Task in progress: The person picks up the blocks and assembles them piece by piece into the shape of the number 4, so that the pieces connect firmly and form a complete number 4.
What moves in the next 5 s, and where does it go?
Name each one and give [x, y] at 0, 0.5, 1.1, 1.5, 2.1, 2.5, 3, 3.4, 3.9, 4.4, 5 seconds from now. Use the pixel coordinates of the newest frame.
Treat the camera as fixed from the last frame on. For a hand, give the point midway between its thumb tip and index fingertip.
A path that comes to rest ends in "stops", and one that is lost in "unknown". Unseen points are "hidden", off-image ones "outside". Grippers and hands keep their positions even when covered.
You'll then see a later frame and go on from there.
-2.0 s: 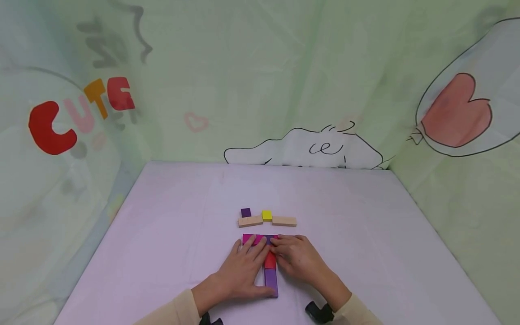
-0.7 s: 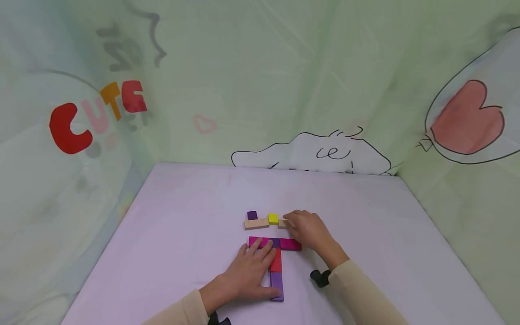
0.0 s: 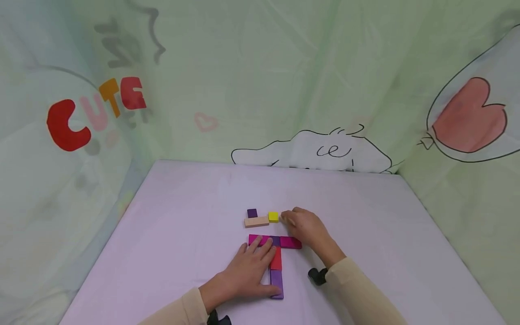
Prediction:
long natural wood block: [288, 221] [283, 220] [274, 222] stops
right hand: [296, 220] [292, 220] [282, 218] [282, 219] [281, 219] [283, 217] [297, 237] [299, 242] [292, 233] [292, 235] [289, 239]

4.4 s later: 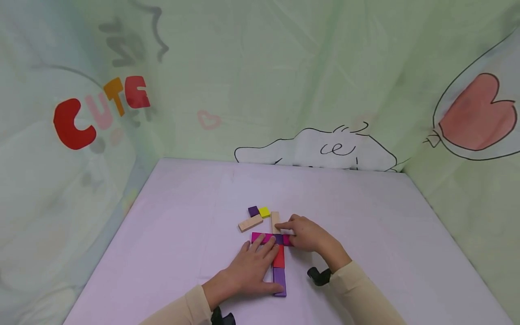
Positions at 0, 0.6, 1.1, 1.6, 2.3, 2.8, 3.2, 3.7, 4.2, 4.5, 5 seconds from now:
right hand: [294, 233] [292, 238] [287, 246] [284, 245] [284, 249] stops

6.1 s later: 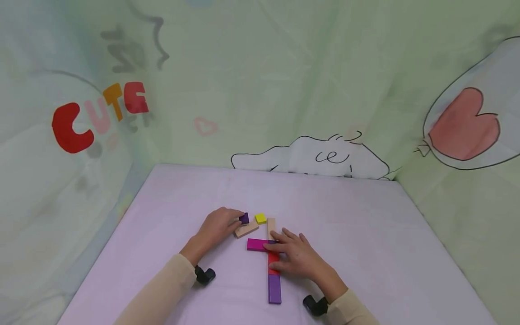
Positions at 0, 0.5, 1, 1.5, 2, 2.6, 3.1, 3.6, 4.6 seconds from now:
small dark purple square block: [244, 218] [243, 235] [242, 242] stops
left hand: [255, 220] [254, 235] [252, 242] [250, 241] [252, 240] [253, 242] [254, 243] [254, 243] [267, 225]

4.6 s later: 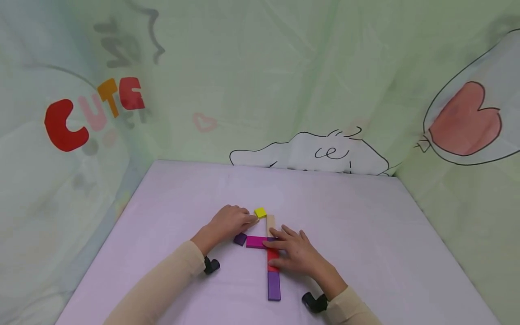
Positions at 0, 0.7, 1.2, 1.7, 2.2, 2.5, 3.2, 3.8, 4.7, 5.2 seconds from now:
left hand: [266, 223] [270, 220] [268, 214] [266, 214] [264, 217] [264, 218] [264, 234] [265, 255] stops

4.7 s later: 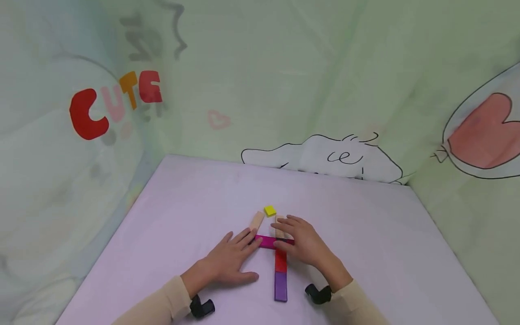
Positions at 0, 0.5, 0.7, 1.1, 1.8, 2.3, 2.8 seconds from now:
right hand: [285, 235] [283, 212] [280, 211] [280, 212] [274, 207] stops

